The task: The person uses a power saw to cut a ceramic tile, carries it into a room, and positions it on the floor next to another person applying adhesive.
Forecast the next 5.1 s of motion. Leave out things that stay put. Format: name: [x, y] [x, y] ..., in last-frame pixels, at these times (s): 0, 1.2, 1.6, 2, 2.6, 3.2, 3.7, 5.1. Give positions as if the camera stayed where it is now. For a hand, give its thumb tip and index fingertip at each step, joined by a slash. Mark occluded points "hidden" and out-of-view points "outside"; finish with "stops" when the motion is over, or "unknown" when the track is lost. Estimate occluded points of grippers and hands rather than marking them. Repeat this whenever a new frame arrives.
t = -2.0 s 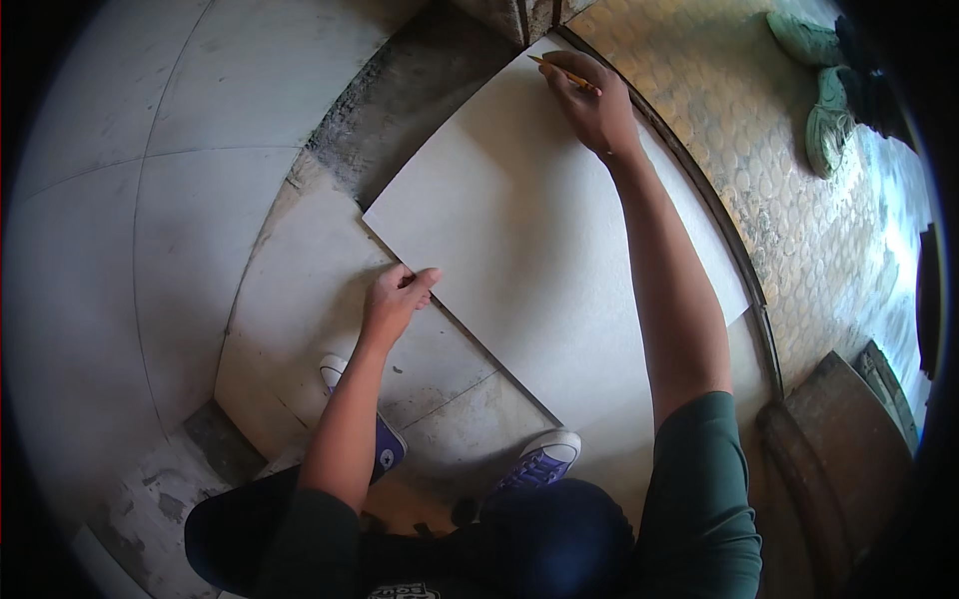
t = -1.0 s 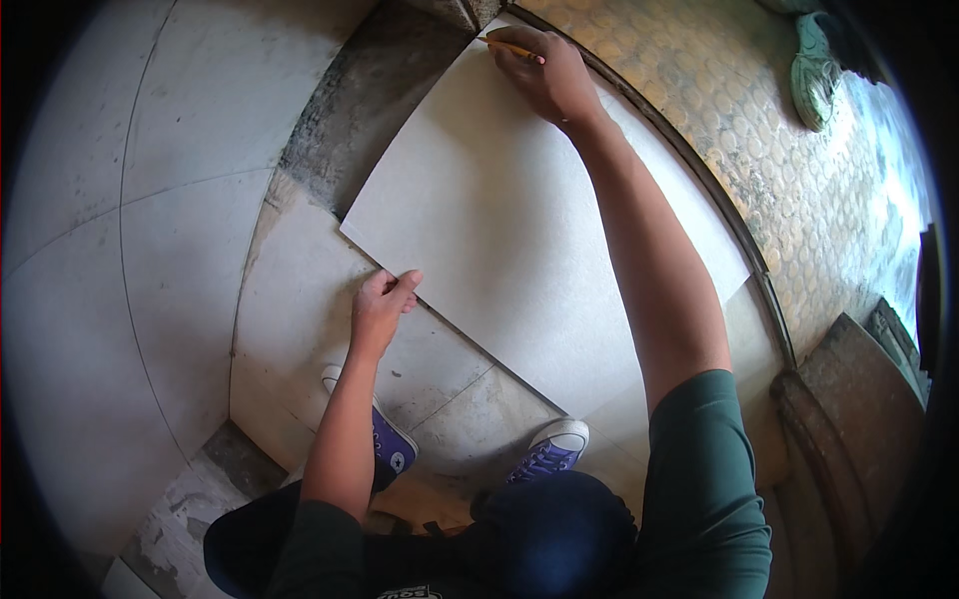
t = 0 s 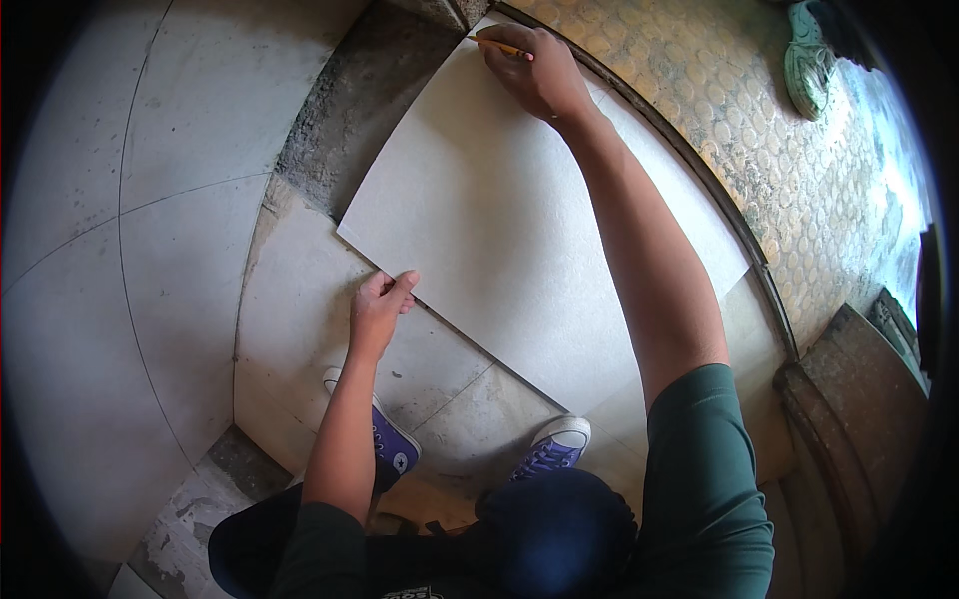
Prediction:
large white ceramic tile: [526, 213] [525, 212] [521, 211] [533, 208] [566, 235] [576, 295] [579, 302] [574, 292]
yellow pencil: [501, 46] [503, 44] [497, 33] [706, 309] [691, 328] [685, 358] [690, 357] [721, 479]
left hand: [413, 272]/[410, 285] [413, 273]/[409, 288] [413, 272]/[409, 287] [413, 274]/[408, 288] [398, 277]/[398, 277] [403, 328]/[404, 327] [418, 335]/[417, 342] [421, 303]/[421, 300]
right hand: [487, 49]/[483, 38] [487, 46]/[484, 32] [497, 44]/[505, 41] [696, 300]/[679, 289] [679, 317]/[672, 324] [683, 343]/[672, 353] [679, 348]/[677, 358] [718, 476]/[724, 469]

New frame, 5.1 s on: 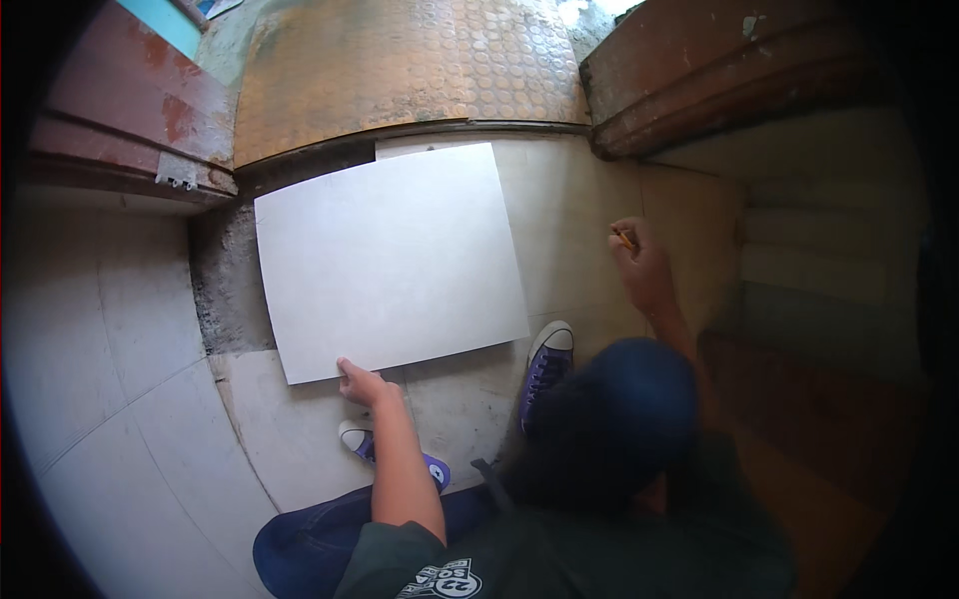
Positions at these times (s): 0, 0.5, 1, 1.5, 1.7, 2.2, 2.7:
large white ceramic tile: [391, 261] [409, 246] [405, 246] [391, 253] [407, 242] stops
yellow pencil: [623, 240] [507, 305] [512, 300] [510, 300] [531, 291] [813, 284] hidden
left hand: [337, 358]/[344, 363] [324, 360]/[333, 367] [318, 362]/[334, 374] [334, 358]/[345, 371] [310, 342]/[317, 356] [260, 285]/[262, 285] [280, 238]/[272, 245]
right hand: [615, 240]/[618, 233] [510, 315]/[516, 301] [505, 312]/[516, 310] [508, 309]/[523, 310] [529, 294]/[537, 296] [804, 279]/[803, 286] [863, 287]/[871, 290]

